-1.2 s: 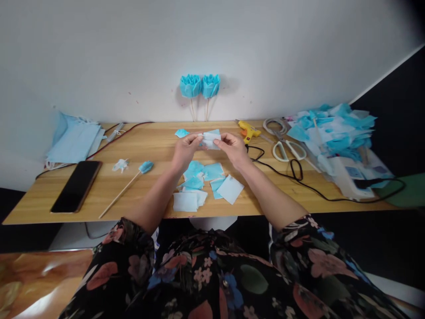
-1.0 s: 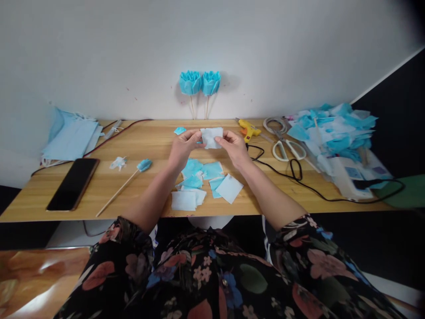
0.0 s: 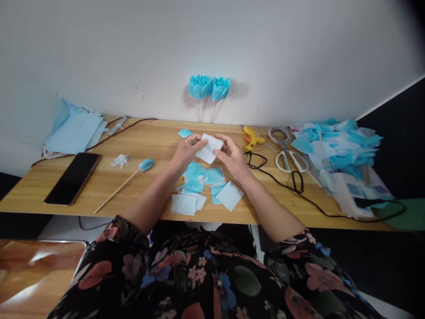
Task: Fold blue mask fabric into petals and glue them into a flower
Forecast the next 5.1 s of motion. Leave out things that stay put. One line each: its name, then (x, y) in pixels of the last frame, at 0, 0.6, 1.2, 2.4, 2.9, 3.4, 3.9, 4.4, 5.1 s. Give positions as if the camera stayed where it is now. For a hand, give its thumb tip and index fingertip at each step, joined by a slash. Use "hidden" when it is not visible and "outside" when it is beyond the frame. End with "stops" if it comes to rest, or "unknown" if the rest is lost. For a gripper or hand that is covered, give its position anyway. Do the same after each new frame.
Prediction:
small blue and white mask fabric piece: (210, 148) (217, 145) (217, 151) (220, 152) (223, 151) (221, 153) (223, 156) (222, 152) (217, 150)
left hand: (209, 140)/(205, 143) (211, 139)/(212, 132) (216, 150)/(215, 132) (215, 151)/(213, 155) (217, 154)/(211, 160) (216, 153)/(209, 158) (217, 155)/(211, 161) (216, 152)/(209, 157) (212, 139)/(213, 149)
right hand: (213, 149)/(213, 136) (223, 139)/(223, 130) (221, 143)/(221, 146) (225, 141)/(225, 146) (229, 137)/(228, 144) (226, 138)/(220, 142) (224, 140)/(225, 146) (235, 132)/(224, 138) (222, 143)/(221, 131)

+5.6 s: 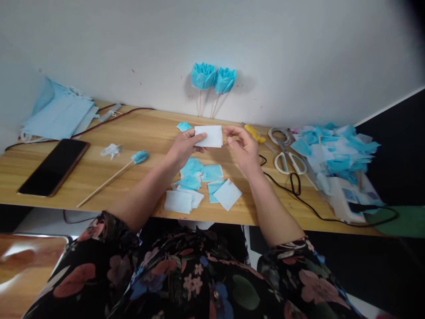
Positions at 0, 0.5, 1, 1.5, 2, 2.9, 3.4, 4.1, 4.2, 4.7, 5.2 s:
left hand: (209, 134)/(207, 135) (211, 135)/(209, 134) (214, 137)/(210, 136) (216, 144)/(210, 136) (208, 140)/(206, 132) (211, 142)/(207, 134) (211, 140)/(208, 129) (217, 140)/(211, 149) (216, 140)/(210, 148) (207, 134)/(208, 137) (208, 137)/(206, 140)
right hand: (227, 137)/(224, 129) (219, 143)/(219, 142) (220, 139)/(223, 140) (222, 139)/(224, 133) (227, 135)/(222, 128) (228, 134)/(222, 136) (216, 145)/(221, 136) (221, 138)/(223, 131) (220, 139)/(223, 131) (224, 141)/(223, 126) (216, 146)/(207, 145)

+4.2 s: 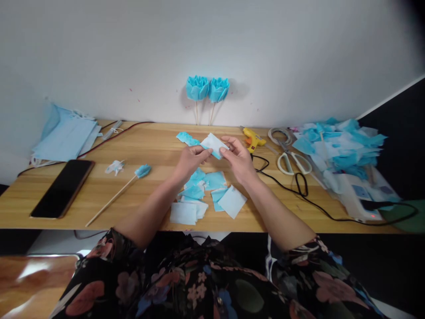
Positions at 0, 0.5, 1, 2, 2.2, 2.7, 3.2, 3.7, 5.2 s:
small blue and white mask fabric piece: (214, 146) (206, 141) (207, 143) (210, 143) (211, 144) (211, 146) (210, 144) (214, 148) (217, 155)
left hand: (216, 148)/(211, 157) (206, 144)/(207, 146) (207, 146)/(206, 149) (216, 150)/(212, 148) (216, 150)/(213, 148) (212, 152)/(211, 147) (209, 150)/(209, 145) (211, 155)/(213, 140) (216, 154)/(211, 163)
right hand: (219, 147)/(222, 139) (224, 149)/(222, 134) (217, 154)/(208, 154) (218, 152)/(216, 152) (219, 150)/(218, 151) (220, 147)/(219, 140) (215, 154)/(214, 142) (214, 155)/(213, 145) (222, 147)/(223, 147)

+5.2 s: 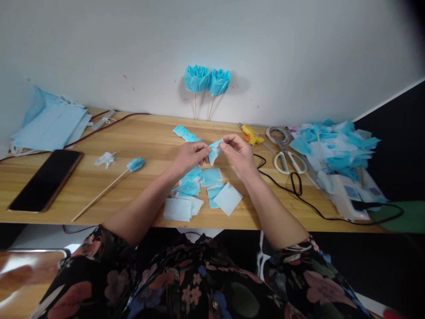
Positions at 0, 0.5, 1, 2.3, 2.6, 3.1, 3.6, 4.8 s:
left hand: (214, 150)/(208, 159) (215, 152)/(209, 160) (210, 151)/(209, 157) (212, 144)/(206, 151) (208, 141)/(204, 148) (211, 143)/(207, 149) (209, 142)/(202, 153) (213, 146)/(208, 148)
right hand: (219, 143)/(221, 142) (215, 148)/(217, 147) (218, 145)/(219, 144) (216, 152)/(211, 152) (226, 136)/(218, 134) (212, 149)/(212, 151) (211, 151)/(214, 153) (215, 145)/(217, 151)

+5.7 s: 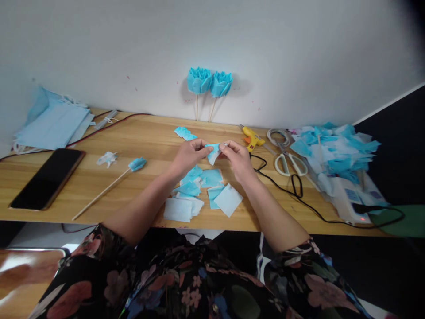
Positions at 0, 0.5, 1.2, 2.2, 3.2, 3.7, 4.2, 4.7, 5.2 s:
small blue and white mask fabric piece: (214, 152) (213, 150) (214, 151) (215, 151) (213, 144) (210, 139) (206, 135) (207, 134) (208, 137)
yellow hot glue gun: (252, 137) (252, 137) (252, 137) (252, 137) (252, 137) (252, 137) (249, 134) (252, 133) (264, 111)
left hand: (217, 148)/(210, 150) (214, 146)/(209, 149) (213, 141)/(206, 151) (216, 147)/(209, 152) (215, 142)/(207, 147) (210, 139)/(202, 144) (207, 133)/(196, 140) (207, 133)/(197, 140) (208, 137)/(198, 143)
right hand: (218, 144)/(219, 152) (213, 149)/(213, 152) (214, 152)/(215, 153) (214, 151)/(215, 154) (216, 147)/(216, 158) (220, 143)/(217, 150) (253, 138)/(256, 139) (256, 139)/(265, 133) (252, 128)/(255, 127)

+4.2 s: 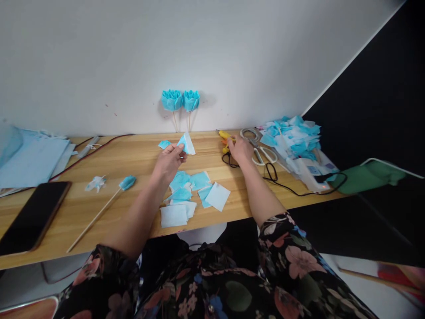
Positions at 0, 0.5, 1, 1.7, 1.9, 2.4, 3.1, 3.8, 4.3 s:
small blue and white mask fabric piece: (187, 144) (187, 143) (189, 145) (188, 145) (184, 143) (179, 144) (180, 147) stops
yellow hot glue gun: (225, 136) (227, 135) (229, 117) (216, 130) (216, 127) (216, 118) (220, 134) (207, 141) (207, 141)
left hand: (187, 143)/(179, 150) (187, 142)/(179, 149) (189, 145)/(181, 152) (187, 145)/(181, 152) (185, 144)/(178, 150) (178, 140)/(172, 148) (180, 143)/(174, 150) (177, 145)/(172, 152) (178, 146)/(173, 153)
right hand: (229, 139)/(232, 140) (231, 140)/(238, 133) (223, 132)/(226, 131) (220, 144)/(218, 143) (218, 145)/(217, 142) (217, 136)/(217, 135) (213, 143)/(209, 146) (207, 147)/(205, 156) (206, 148)/(206, 157)

